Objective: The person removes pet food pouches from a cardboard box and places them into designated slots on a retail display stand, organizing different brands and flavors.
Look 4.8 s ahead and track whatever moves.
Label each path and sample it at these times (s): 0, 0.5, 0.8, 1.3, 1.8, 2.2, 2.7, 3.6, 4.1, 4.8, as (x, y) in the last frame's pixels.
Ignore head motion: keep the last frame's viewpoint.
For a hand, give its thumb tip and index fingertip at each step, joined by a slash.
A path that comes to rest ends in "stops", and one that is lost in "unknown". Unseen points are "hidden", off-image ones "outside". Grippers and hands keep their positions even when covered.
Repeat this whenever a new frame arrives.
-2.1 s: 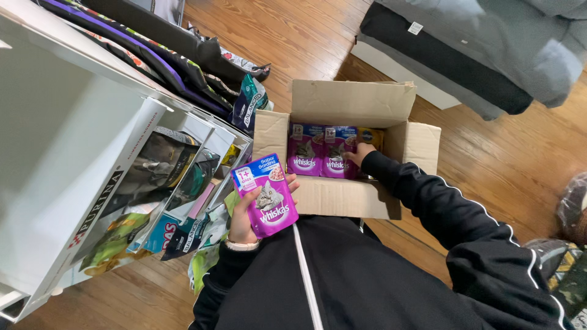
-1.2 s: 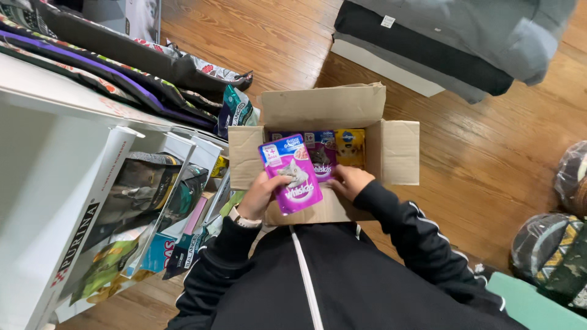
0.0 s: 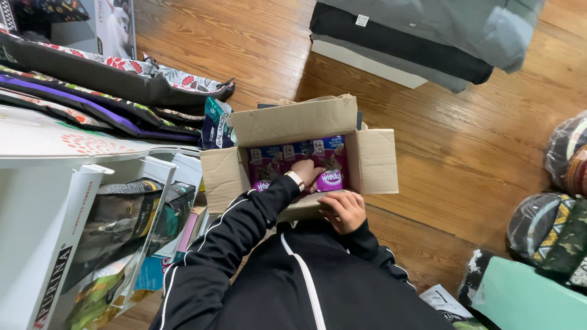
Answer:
left hand: (329, 175)/(316, 185) (329, 181)/(312, 180) (316, 180)/(309, 184) (177, 242)/(186, 241) outside outside outside outside outside outside
right hand: (321, 210)/(320, 199) (324, 210)/(322, 199) (326, 208)/(322, 194) (225, 244)/(220, 229) outside outside unknown

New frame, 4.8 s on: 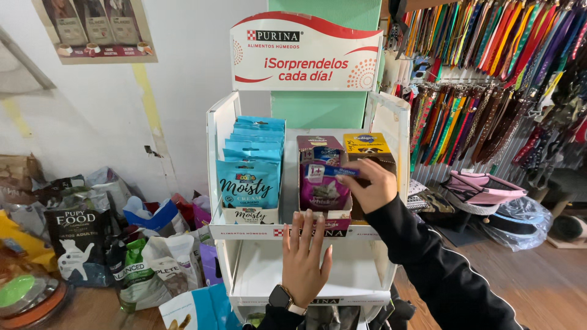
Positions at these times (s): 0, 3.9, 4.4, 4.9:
purple Whiskas pouch: (326, 156) (313, 195) stops
right hand: (338, 176)/(342, 167) (316, 229)/(320, 206) (323, 206)/(324, 203) (323, 194)/(325, 189)

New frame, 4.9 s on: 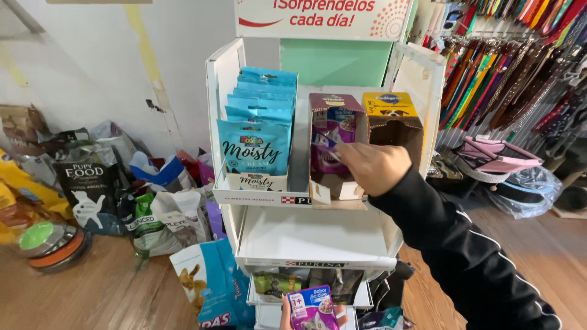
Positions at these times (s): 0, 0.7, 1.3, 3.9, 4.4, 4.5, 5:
purple Whiskas pouch: (330, 154) (319, 302) (297, 317) hidden hidden hidden (304, 329)
purple Whiskas pouch: (338, 124) (338, 124) (338, 124) (324, 148) (332, 149) (332, 150) (352, 186)
right hand: (338, 154)/(340, 149) outside/(339, 329) outside (327, 165)/(318, 141) (341, 152)/(337, 142) (348, 152)/(341, 138) (399, 203)/(400, 197)

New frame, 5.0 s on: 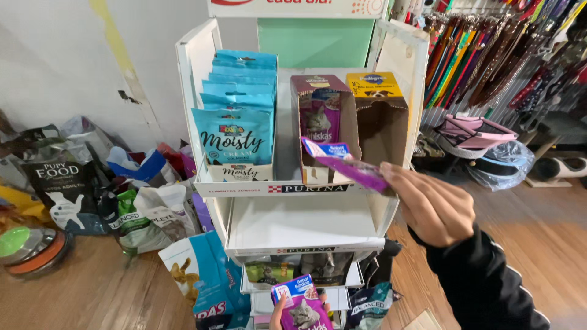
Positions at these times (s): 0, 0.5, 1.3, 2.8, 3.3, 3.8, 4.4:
purple Whiskas pouch: (302, 308) (320, 326) hidden outside outside outside outside
purple Whiskas pouch: (344, 165) (341, 278) (381, 328) outside outside outside outside
left hand: (285, 294)/(315, 291) (297, 294)/(326, 294) (355, 325)/(367, 327) outside (361, 322)/(364, 325) (355, 323)/(358, 326) (368, 329)/outside
right hand: (389, 180)/(390, 173) (382, 309)/(375, 298) outside outside outside outside outside

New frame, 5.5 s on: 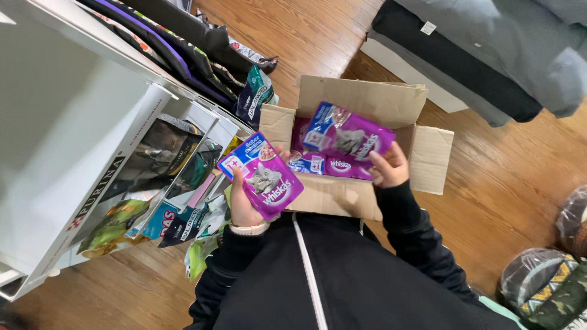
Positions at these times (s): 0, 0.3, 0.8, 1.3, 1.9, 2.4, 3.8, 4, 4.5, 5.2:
purple Whiskas pouch: (261, 178) (252, 178) (249, 182) (249, 183) (248, 184) (245, 188) (338, 170) (342, 173) (384, 152) (385, 147)
purple Whiskas pouch: (349, 137) (389, 147) (349, 149) stops
left hand: (234, 164)/(267, 149) (229, 164)/(257, 150) (224, 167)/(249, 152) (225, 168)/(248, 155) (227, 168)/(248, 155) (223, 172)/(244, 158) (310, 178)/(311, 160) (323, 185)/(325, 169) (281, 170)/(290, 160) (274, 168)/(283, 159)
right hand: (367, 150)/(375, 135) (389, 143)/(407, 127) (354, 140)/(357, 126) (350, 140)/(355, 136) (356, 143)/(354, 129) (341, 164)/(337, 137) (360, 154)/(362, 142) (345, 163)/(352, 143) (386, 147)/(391, 132) (373, 156)/(374, 134)

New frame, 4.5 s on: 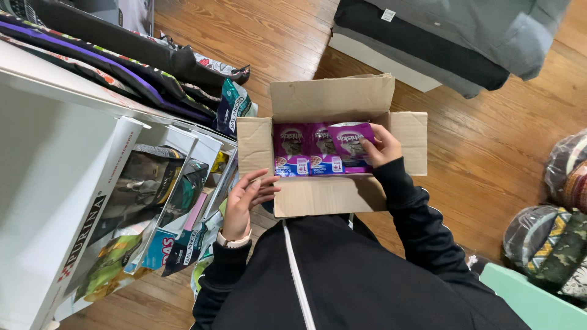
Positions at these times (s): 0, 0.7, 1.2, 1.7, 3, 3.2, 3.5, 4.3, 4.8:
purple Whiskas pouch: (353, 147) (357, 140) (354, 139) (356, 140) (354, 133) (354, 133) (354, 133) hidden hidden
left hand: (257, 181)/(266, 170) (251, 180)/(259, 169) (247, 182)/(255, 171) (238, 183)/(246, 172) (217, 200)/(226, 187) (211, 203)/(220, 189) (180, 220)/(188, 203) outside outside
right hand: (358, 140)/(361, 124) (350, 150)/(347, 129) (338, 162)/(353, 139) (346, 160)/(365, 140) (358, 142)/(361, 141) (351, 141)/(357, 141) (278, 154)/(299, 145) outside unknown

